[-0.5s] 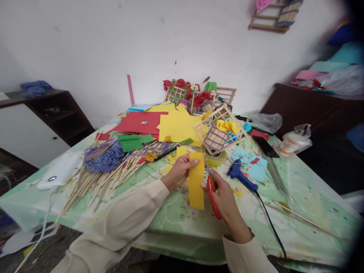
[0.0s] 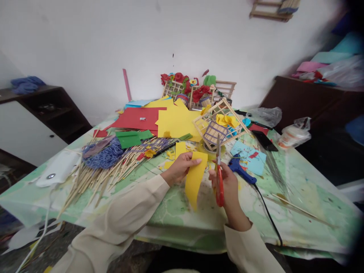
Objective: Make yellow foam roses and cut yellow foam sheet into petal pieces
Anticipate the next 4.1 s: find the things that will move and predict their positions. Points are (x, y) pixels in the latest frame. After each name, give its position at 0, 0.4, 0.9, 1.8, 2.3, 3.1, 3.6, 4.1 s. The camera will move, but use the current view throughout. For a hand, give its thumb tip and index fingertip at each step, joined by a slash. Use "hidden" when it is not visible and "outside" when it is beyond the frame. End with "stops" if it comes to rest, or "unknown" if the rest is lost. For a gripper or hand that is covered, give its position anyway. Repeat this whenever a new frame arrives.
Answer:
scissors with red and yellow handles: (220, 170) (229, 163) (230, 184) (216, 188) stops
yellow foam strip: (195, 178) (198, 175) (193, 161) (194, 168) (194, 168) (192, 168) (191, 169) (183, 177)
left hand: (203, 161)/(203, 162) (206, 171)/(207, 169) (198, 160)/(196, 160) (200, 168)/(200, 167) (199, 168)/(199, 168) (199, 170)/(200, 168) (198, 170)/(199, 169) (199, 171)/(198, 172)

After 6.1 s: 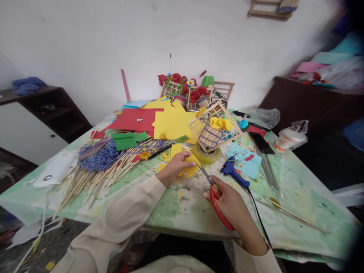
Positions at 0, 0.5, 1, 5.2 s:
scissors with red and yellow handles: (214, 188) (209, 183) (206, 184) (199, 178)
small yellow foam square: (191, 164) (189, 161) (188, 162) (191, 171)
left hand: (198, 165)/(196, 159) (196, 165)/(195, 159) (195, 165)/(194, 159) (94, 121)/(117, 117)
right hand: (210, 193)/(210, 177) (204, 189)/(205, 175) (203, 188)/(204, 177) unknown

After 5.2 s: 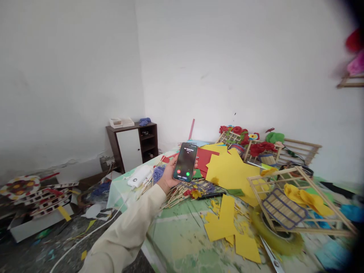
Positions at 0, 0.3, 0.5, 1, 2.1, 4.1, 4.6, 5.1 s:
black smartphone: (185, 162) (208, 181) (229, 202) (240, 217) (235, 210) (198, 175) (175, 170) (178, 174)
left hand: (180, 157)/(193, 157) (201, 171)/(218, 176) (221, 188)/(241, 197) (232, 201)/(252, 213) (228, 198)/(247, 206) (192, 168)/(204, 171) (173, 163)/(176, 166) (174, 164)/(175, 168)

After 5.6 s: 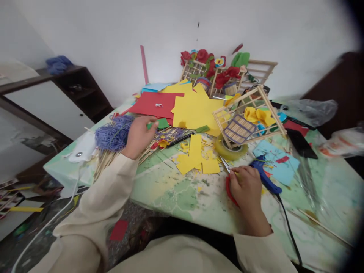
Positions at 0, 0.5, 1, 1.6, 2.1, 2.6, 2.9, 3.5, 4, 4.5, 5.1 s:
yellow foam strip: (189, 164) (189, 164) (189, 164) (189, 164) (188, 153) (186, 155) stops
small yellow foam square: (210, 166) (210, 166) (210, 166) (229, 163) (231, 162) (218, 169) (214, 166) (214, 168) (214, 167) (218, 169) (219, 173)
left hand: (159, 124)/(158, 122) (209, 173)/(203, 174) (210, 169)/(210, 165) (215, 176)/(217, 170) (207, 182)/(216, 169) (220, 164)/(220, 164) (218, 164)/(216, 163) (214, 164)/(215, 163) (212, 163)/(215, 161) (216, 168)/(219, 166) (218, 169)/(221, 173)
right hand: (232, 172)/(230, 171) (218, 173)/(217, 169) (217, 175)/(216, 172) (234, 170)/(233, 169) (238, 169)/(237, 169) (226, 171)/(222, 166) (234, 170)/(229, 166) (228, 174)/(224, 173) (214, 179)/(214, 174) (220, 173)/(218, 175) (225, 171)/(221, 174)

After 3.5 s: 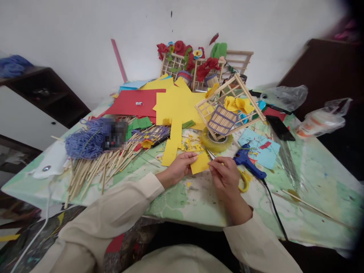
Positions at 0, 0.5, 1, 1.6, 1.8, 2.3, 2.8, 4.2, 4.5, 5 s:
left hand: (199, 158)/(200, 157) (198, 157)/(200, 155) (201, 162)/(204, 159) (203, 162)/(207, 166) (205, 165)/(207, 166) (203, 162)/(201, 161) (201, 161)/(201, 160) (201, 162)/(201, 159) (200, 163)/(199, 156) (200, 164)/(198, 155)
right hand: (213, 166)/(209, 166) (200, 173)/(200, 169) (205, 166)/(204, 168) (210, 163)/(207, 167) (209, 164)/(207, 165) (206, 166)/(208, 167) (207, 166)/(208, 169) (204, 168)/(203, 166) (205, 168)/(204, 165) (213, 164)/(209, 164)

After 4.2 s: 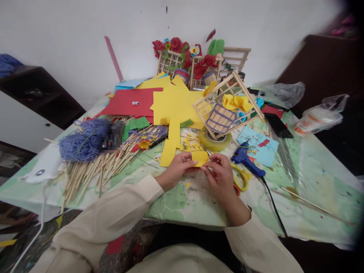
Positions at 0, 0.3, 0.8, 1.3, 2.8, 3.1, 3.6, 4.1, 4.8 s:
left hand: (200, 162)/(200, 159) (200, 163)/(198, 156) (200, 164)/(197, 155) (203, 165)/(201, 156) (201, 167)/(204, 166) (201, 168)/(201, 168) (187, 150)/(189, 157) (186, 150)/(184, 142) (192, 151)/(195, 159)
right hand: (204, 168)/(202, 167) (204, 168)/(203, 165) (212, 164)/(208, 164) (206, 168)/(204, 166) (206, 167)/(202, 165) (205, 168)/(202, 166) (204, 168)/(207, 172) (194, 174)/(196, 167) (205, 171)/(200, 168)

